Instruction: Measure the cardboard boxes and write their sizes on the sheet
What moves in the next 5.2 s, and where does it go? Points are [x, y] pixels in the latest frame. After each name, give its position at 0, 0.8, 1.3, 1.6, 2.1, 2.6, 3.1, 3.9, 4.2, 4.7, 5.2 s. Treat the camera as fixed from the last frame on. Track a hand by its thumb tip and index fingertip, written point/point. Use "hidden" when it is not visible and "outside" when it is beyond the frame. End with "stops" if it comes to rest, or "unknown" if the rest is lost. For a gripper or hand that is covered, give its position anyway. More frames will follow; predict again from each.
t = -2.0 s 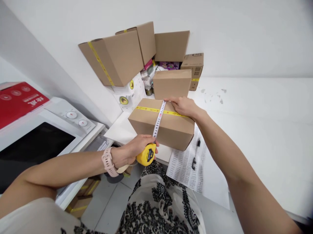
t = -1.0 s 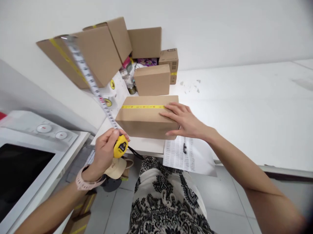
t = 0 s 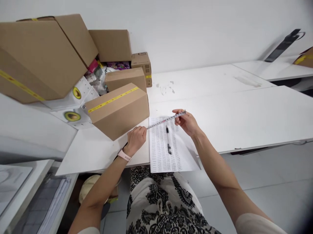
yellow tape measure: [138, 133] [142, 128] [140, 130] stops
black and clear pen: [168, 140] [168, 140] [175, 140] [188, 136] [194, 115] [195, 117] [194, 118] [195, 117] stops
printed paper sheet: [171, 145] [171, 145] [170, 144] [173, 142] [175, 139] stops
left hand: [144, 129]/[144, 134] [152, 127]/[140, 114] [160, 130]/[159, 120] [177, 139]/[172, 124] [178, 137]/[177, 128] stops
right hand: [178, 111]/[174, 112] [161, 119]/[165, 121] [175, 127]/[171, 128] [186, 127]/[187, 121] [179, 119]/[182, 120] [180, 121]/[185, 124] stops

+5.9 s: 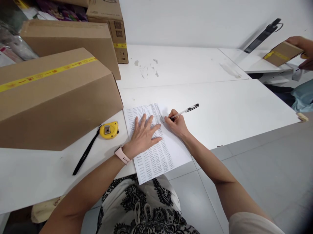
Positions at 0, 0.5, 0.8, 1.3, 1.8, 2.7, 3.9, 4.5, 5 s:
plain cardboard box with yellow tape: [58, 99] [58, 99] [58, 99] [58, 99] [58, 99] [58, 99] [58, 99] [54, 106] [90, 146]
yellow tape measure: [109, 130] [109, 130] [109, 130] [109, 130] [109, 130] [113, 130] [27, 173] [4, 161] outside
black and clear pen: [183, 112] [183, 112] [183, 111] [184, 111] [183, 111] [153, 133] stops
right hand: [165, 118]/[171, 120] [165, 118]/[171, 120] [166, 118]/[171, 120] [166, 118]/[171, 120] [166, 118]/[171, 120] [168, 116]/[164, 108] [129, 98]/[131, 101] [108, 91]/[118, 96] [127, 100]/[139, 106]

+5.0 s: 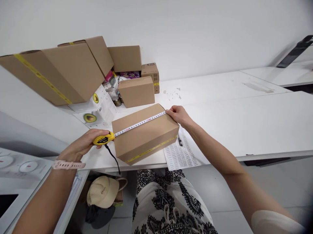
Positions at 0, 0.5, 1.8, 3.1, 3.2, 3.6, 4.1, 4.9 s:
yellow tape measure: [103, 139] [102, 132] [102, 137] [103, 138] [103, 138] [108, 153] [165, 172] [164, 166]
left hand: [111, 133]/[109, 140] [111, 127]/[111, 132] [111, 132]/[112, 138] unknown
right hand: [165, 110]/[171, 114] [166, 112]/[167, 112] [165, 112]/[167, 112] [165, 112]/[167, 112] [165, 112]/[167, 112] [167, 94]/[170, 90] [143, 110]/[141, 106] [142, 111]/[144, 108]

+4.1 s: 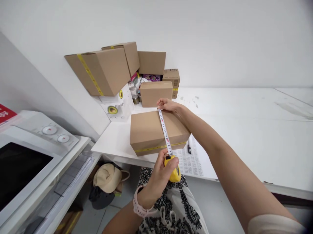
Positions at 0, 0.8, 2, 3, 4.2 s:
plain cardboard box with yellow tape: [158, 132] [158, 132] [158, 132] [155, 119] [155, 116]
yellow tape measure: [173, 169] [173, 163] [132, 170] [149, 143] [157, 134]
left hand: [178, 156]/[177, 150] [175, 152]/[173, 141] [137, 169]/[130, 156] [152, 131]/[154, 134] [160, 124]/[161, 127]
right hand: [159, 111]/[158, 106] [159, 111]/[161, 108] [196, 110]/[195, 109] [177, 112]/[178, 106] [159, 95]/[159, 103]

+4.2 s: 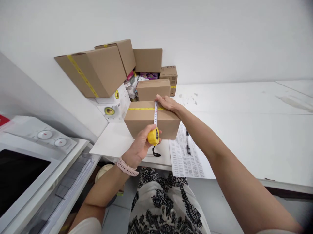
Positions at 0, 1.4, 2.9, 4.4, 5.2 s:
yellow tape measure: [154, 136] [179, 149] [181, 143] stops
black and clear pen: [188, 142] [188, 142] [215, 127] stops
left hand: [156, 125]/[157, 128] [187, 157]/[180, 128] [205, 159]/[202, 145] stops
right hand: [156, 94]/[156, 102] [192, 137]/[191, 138] [199, 130]/[203, 133] [199, 135]/[204, 137] [200, 134]/[205, 136]

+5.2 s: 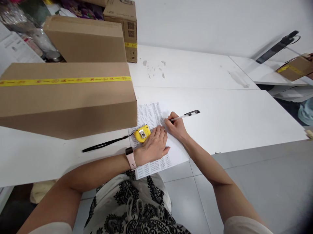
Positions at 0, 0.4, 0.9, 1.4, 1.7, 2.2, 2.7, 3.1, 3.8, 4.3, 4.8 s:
black and clear pen: [183, 116] [183, 116] [183, 115] [184, 115] [184, 115] [184, 115] [185, 114] [184, 114] [188, 114] [169, 129] [155, 136]
left hand: [169, 147]/[165, 131] [168, 147]/[165, 131] [169, 146]/[166, 131] [168, 147]/[165, 130] [169, 147]/[165, 130] [169, 147]/[165, 131] [169, 147]/[165, 131] [169, 147]/[165, 131] [168, 147]/[165, 131] [152, 136]/[151, 127] [148, 142]/[141, 124]
right hand: [164, 120]/[170, 122] [164, 120]/[169, 122] [165, 120]/[170, 122] [165, 120]/[170, 122] [166, 119]/[171, 122] [166, 120]/[171, 122] [167, 120]/[171, 122] [167, 120]/[171, 122] [169, 116]/[173, 119] [166, 119]/[157, 115] [168, 117]/[165, 111]

